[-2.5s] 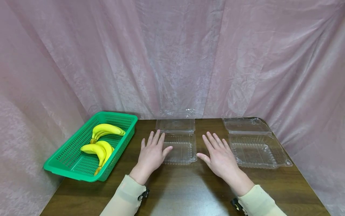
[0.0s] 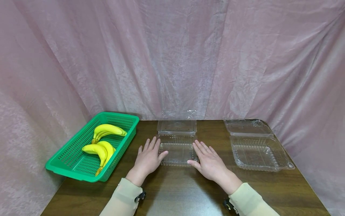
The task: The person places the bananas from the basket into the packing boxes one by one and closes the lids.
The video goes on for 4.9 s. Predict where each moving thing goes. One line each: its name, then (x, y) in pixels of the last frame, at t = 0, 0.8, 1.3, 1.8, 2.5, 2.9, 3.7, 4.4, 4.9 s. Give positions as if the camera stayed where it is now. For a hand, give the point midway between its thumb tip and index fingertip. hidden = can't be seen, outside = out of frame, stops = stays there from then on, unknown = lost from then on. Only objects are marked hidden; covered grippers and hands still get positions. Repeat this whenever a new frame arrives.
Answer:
clear plastic clamshell box: hidden (180, 142) (183, 143) (185, 144) stops

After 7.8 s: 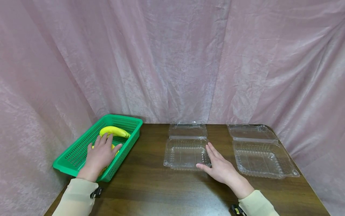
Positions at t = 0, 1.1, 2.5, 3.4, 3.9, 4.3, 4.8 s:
left hand: (116, 139) (113, 144) (111, 150) (110, 149) stops

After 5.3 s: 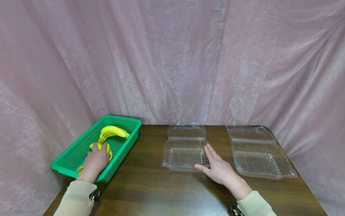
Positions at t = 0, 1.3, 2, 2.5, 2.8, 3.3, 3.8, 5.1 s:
yellow banana bunch: (101, 153) (101, 145) (111, 135) (121, 133) (130, 132) (142, 133) (153, 135) (179, 140)
left hand: (107, 148) (107, 140) (118, 133) (127, 132) (135, 132) (147, 135) (157, 137) (180, 145)

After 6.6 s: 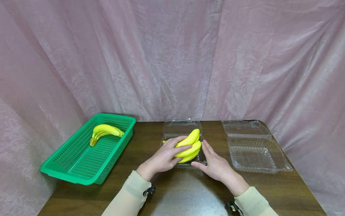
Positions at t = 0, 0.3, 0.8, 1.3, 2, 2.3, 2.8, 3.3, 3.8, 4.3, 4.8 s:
yellow banana bunch: (187, 148) (187, 148) (186, 152) (185, 154) (184, 154) (184, 154) (182, 157) stops
left hand: (185, 152) (184, 152) (181, 155) (182, 155) (183, 153) (183, 153) (176, 142) (171, 138) (167, 133) stops

